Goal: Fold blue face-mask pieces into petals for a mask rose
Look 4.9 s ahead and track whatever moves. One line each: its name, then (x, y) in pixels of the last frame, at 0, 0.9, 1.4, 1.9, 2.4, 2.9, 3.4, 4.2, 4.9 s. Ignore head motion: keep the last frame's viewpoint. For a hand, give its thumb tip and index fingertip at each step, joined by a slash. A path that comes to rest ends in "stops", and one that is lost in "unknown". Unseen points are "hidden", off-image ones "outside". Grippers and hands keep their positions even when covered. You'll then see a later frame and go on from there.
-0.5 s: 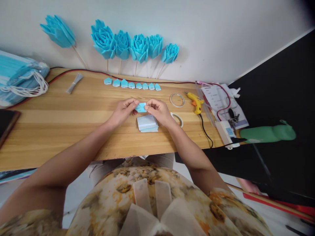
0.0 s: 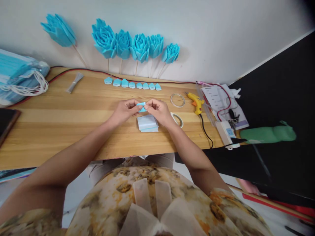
right hand: (144, 106)/(147, 109) (144, 107)/(147, 109) (145, 104)/(147, 108) (145, 105)/(147, 109) (147, 101)/(146, 106) (145, 106)/(148, 110) (145, 106)/(148, 110) (141, 109)/(141, 104) (146, 106)/(139, 107)

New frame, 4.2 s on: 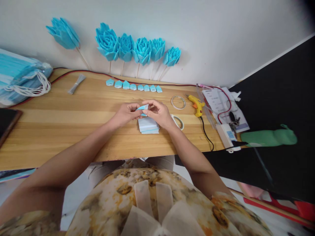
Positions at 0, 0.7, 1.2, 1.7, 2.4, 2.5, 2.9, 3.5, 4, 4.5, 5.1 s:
left hand: (147, 112)/(141, 115) (146, 111)/(141, 113) (145, 109)/(140, 112) (147, 112)/(141, 114) (145, 108)/(143, 111) (146, 109)/(142, 112) (145, 108)/(141, 110) (145, 105)/(140, 109) (146, 110)/(140, 110) (143, 108)/(138, 109) (141, 108)/(138, 108)
right hand: (142, 111)/(142, 105) (147, 108)/(140, 109) (148, 105)/(144, 100) (145, 108)/(143, 108) (148, 107)/(140, 107) (148, 107)/(140, 106) (150, 103)/(146, 108) (146, 108)/(149, 110) (146, 108)/(148, 110) (178, 85)/(174, 92) (167, 108)/(165, 109)

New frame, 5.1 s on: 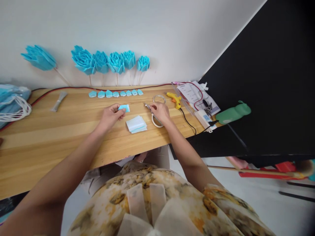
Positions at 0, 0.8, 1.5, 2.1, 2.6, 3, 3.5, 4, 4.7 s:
right hand: (150, 107)/(149, 108) (152, 104)/(150, 105) (133, 111)/(128, 112) (133, 111)/(127, 111) (133, 111)/(128, 112) (133, 112)/(128, 113) (133, 114)/(127, 113) (131, 113)/(127, 104) (132, 110)/(129, 103)

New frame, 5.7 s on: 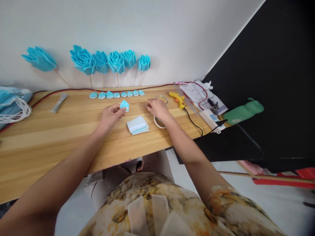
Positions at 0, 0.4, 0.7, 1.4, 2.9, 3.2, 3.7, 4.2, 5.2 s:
small folded blue mask petal: (125, 106) (125, 106) (126, 106) (128, 106) (129, 109) (128, 108) stops
left hand: (127, 108)/(124, 112) (128, 108)/(124, 113) (129, 109)/(125, 113) (130, 109)/(128, 114) (131, 109)/(130, 114) (130, 109)/(128, 113) (133, 110)/(129, 115) (133, 112)/(129, 115) (132, 109)/(127, 115)
right hand: (148, 106)/(147, 107) (147, 104)/(147, 106) (147, 104)/(147, 105) (135, 104)/(131, 105) (135, 108)/(131, 109) (136, 105)/(129, 104) (132, 111)/(127, 100) (133, 106)/(130, 98) (136, 103)/(130, 99)

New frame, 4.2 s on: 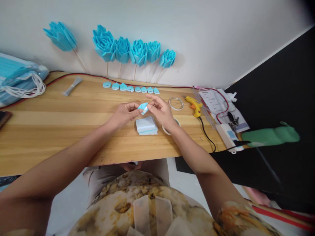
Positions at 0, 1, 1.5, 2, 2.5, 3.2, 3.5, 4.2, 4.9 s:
small folded blue mask petal: (143, 108) (143, 106) (143, 108) (147, 112) (150, 109) (159, 93) (162, 89) stops
left hand: (145, 111)/(140, 113) (145, 108)/(138, 113) (145, 111)/(140, 114) (147, 115)/(141, 118) (149, 114)/(143, 119) (145, 110)/(143, 113) (143, 108)/(142, 111) (136, 102)/(136, 108) (134, 99)/(135, 107)
right hand: (147, 105)/(144, 95) (150, 102)/(144, 96) (147, 104)/(144, 97) (149, 102)/(144, 96) (149, 110)/(148, 106) unknown

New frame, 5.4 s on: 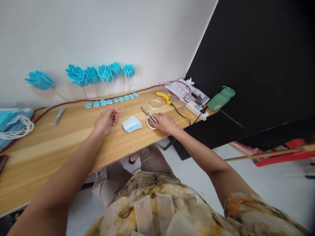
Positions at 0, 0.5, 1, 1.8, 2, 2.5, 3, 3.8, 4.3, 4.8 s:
white-handled scissors: (150, 118) (150, 114) (150, 114) (162, 110) stops
coil of silver wire: (155, 104) (155, 104) (142, 110) (146, 107) stops
left hand: (114, 107)/(118, 113) (123, 112)/(124, 118) (124, 112)/(125, 120) (124, 112)/(125, 120) (124, 112)/(125, 120) (125, 113)/(126, 121) (125, 113)/(127, 120) (122, 113)/(123, 117) (85, 104)/(88, 104) (90, 104)/(90, 103)
right hand: (153, 124)/(152, 118) (156, 107)/(155, 108) (143, 115)/(143, 116) (158, 123)/(157, 114) (158, 123)/(158, 113) (139, 101)/(136, 101) (135, 101)/(133, 103) (129, 126)/(128, 124) (126, 126)/(118, 119) (125, 126)/(118, 121)

